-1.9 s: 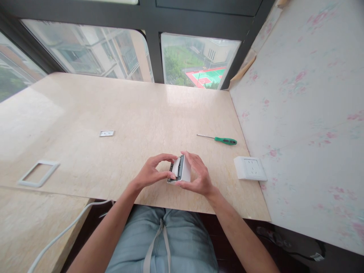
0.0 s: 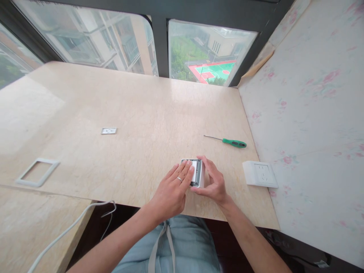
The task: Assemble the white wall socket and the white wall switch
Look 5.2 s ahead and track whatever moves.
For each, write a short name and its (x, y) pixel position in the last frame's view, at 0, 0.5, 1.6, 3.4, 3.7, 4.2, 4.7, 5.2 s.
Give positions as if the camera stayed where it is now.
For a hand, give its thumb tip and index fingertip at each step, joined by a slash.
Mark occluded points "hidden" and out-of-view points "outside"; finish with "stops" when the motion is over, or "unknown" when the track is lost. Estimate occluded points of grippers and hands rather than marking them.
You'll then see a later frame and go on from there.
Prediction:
white wall switch box: (196, 173) (194, 173) (184, 169) (183, 167) (184, 166) (181, 166) (177, 164) (175, 167)
white switch rocker cover: (193, 171) (196, 172) (190, 168) (186, 166) (188, 165) hidden hidden hidden
white switch rocker cover: (109, 130) (109, 130) (109, 130) (111, 139) (126, 141) (167, 153) (192, 168) (195, 161)
left hand: (180, 190)/(196, 168) (184, 187)/(197, 168) (176, 179)/(177, 156) (179, 173)/(179, 153) (179, 173)/(179, 153) (181, 175)/(178, 151) (180, 174)/(169, 147) (181, 176)/(170, 152)
right hand: (189, 188)/(203, 156) (193, 189)/(206, 158) (191, 181)/(189, 167) (114, 143)/(109, 137) (121, 144)/(125, 126) (160, 155)/(169, 141) (184, 167)/(188, 156) (188, 164)/(192, 150)

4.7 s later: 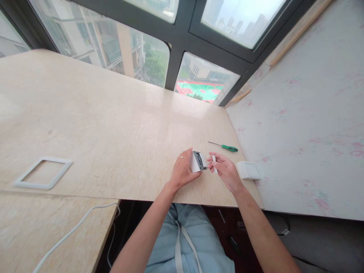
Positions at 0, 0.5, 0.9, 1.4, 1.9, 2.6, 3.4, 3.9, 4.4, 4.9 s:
white switch rocker cover: (214, 163) (215, 159) (214, 162) (207, 159) (206, 158) (206, 160) (203, 158) (201, 157) (201, 160) (203, 161)
left hand: (199, 170)/(193, 148) (201, 172)/(196, 151) (201, 172)/(199, 152) (201, 171)/(200, 153) (203, 170)/(202, 153) (203, 171)/(202, 153) (203, 170)/(199, 152) (201, 169)/(193, 152) (198, 172)/(192, 152) (198, 172)/(195, 155)
right hand: (211, 161)/(209, 154) (212, 160)/(211, 150) (213, 159)/(211, 151) (205, 161)/(205, 154) (207, 161)/(206, 158) (209, 164)/(206, 158) (205, 167)/(202, 159) (195, 170)/(198, 156) (199, 174)/(198, 162) (196, 181)/(197, 165)

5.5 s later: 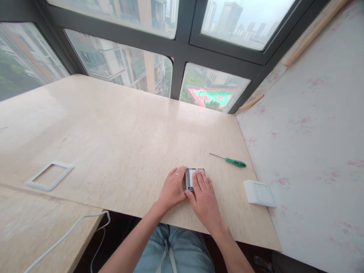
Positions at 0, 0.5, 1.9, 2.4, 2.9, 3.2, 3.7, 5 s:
white square switch frame: (51, 175) (51, 175) (51, 175) (55, 175) (57, 174) (95, 148) (193, 174) (197, 178)
left hand: (189, 189)/(190, 169) (186, 189)/(190, 169) (119, 151)/(116, 145) (65, 180)/(42, 165) (59, 185)/(37, 163) (95, 162)/(83, 136) (187, 184)/(195, 156) (194, 192)/(193, 166)
right hand: (188, 190)/(192, 172) (187, 190)/(192, 171) (197, 192)/(210, 170) (198, 193)/(207, 170) (199, 193)/(206, 171) (198, 192)/(206, 171) (200, 190)/(209, 171) (202, 190)/(204, 167)

